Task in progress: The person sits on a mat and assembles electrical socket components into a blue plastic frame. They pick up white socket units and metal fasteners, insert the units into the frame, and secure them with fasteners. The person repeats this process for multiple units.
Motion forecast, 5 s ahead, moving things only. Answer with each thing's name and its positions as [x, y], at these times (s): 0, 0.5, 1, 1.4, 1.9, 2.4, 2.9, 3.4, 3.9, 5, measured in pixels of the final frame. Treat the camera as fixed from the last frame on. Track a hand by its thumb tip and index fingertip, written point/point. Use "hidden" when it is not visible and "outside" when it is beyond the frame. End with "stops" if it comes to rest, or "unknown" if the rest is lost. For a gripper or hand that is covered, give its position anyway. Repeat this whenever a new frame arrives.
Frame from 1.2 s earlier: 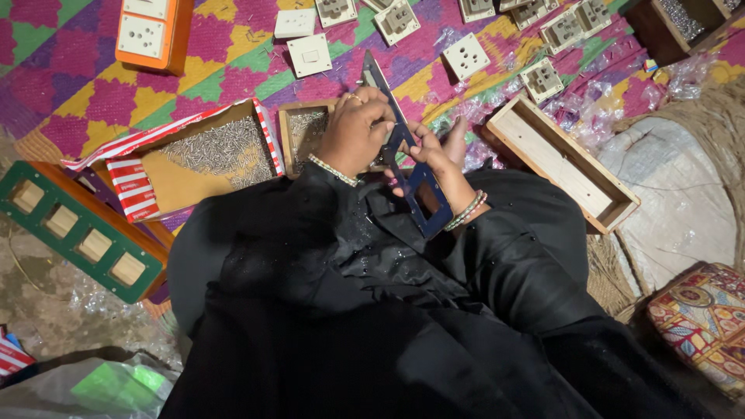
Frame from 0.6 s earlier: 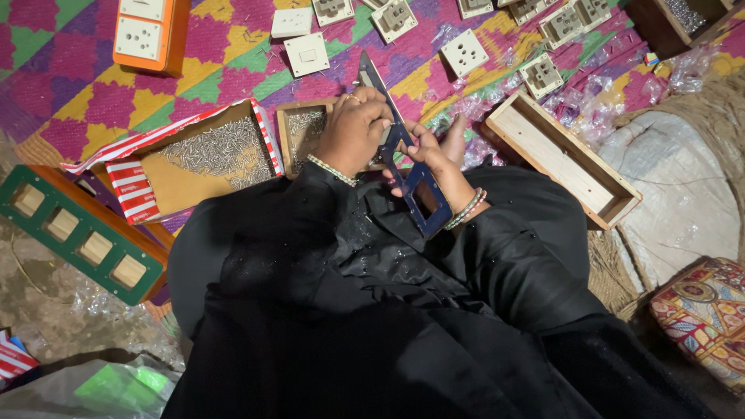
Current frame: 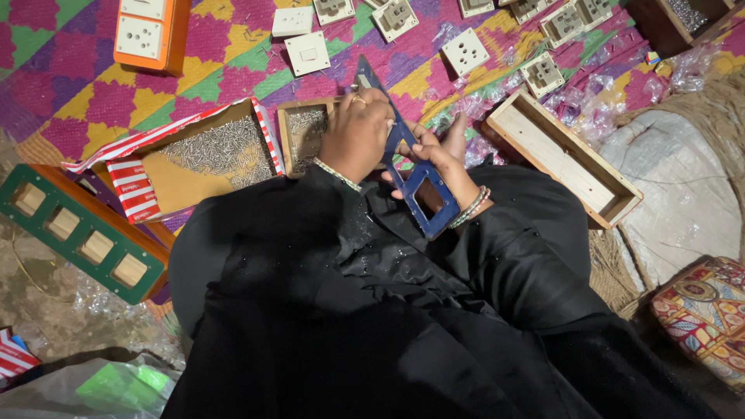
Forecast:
blue plastic frame with sockets: [404, 144] [407, 142] [409, 143] [409, 142] [409, 144] [410, 143] [423, 134] [423, 134] [427, 127] [427, 123]
left hand: [388, 122]/[388, 120] [394, 126]/[392, 122] [390, 127]/[394, 124] [382, 127]/[396, 126] [386, 130]/[398, 126] [389, 126]/[396, 121] [362, 145]/[359, 143] [358, 136]/[357, 137] [392, 121]/[390, 117] [399, 129]/[400, 123]
right hand: [418, 145]/[396, 122] [420, 140]/[405, 116] [423, 138]/[401, 122] [420, 141]/[400, 118] [420, 142]/[402, 119] [421, 142]/[402, 121] [443, 130]/[429, 107] [445, 130]/[426, 105] [456, 124]/[418, 113] [461, 130]/[435, 107]

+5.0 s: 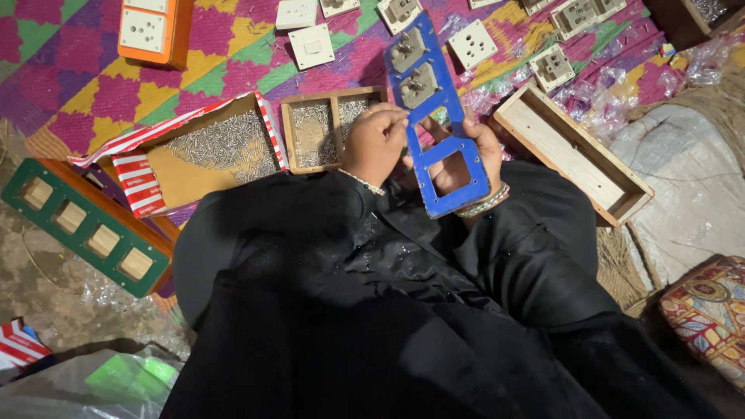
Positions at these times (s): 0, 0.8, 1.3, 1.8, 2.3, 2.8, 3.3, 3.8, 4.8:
blue plastic frame with sockets: [434, 115] [423, 109] [420, 108] [419, 108] [422, 108] [425, 107] [427, 108] [428, 109] [361, 174]
left hand: [405, 122]/[406, 115] [399, 113]/[393, 113] [394, 111]/[392, 110] [392, 109]/[388, 107] [394, 109]/[386, 105] [392, 108]/[385, 98] [394, 110]/[386, 99] [395, 109]/[386, 100] [325, 194]/[319, 140]
right hand: [469, 122]/[442, 99] [461, 127]/[442, 88] [459, 123]/[435, 83] [462, 125]/[426, 101] [464, 126]/[431, 96] [467, 125]/[424, 99] [468, 127]/[432, 96] [471, 125]/[423, 99] [392, 220]/[369, 188]

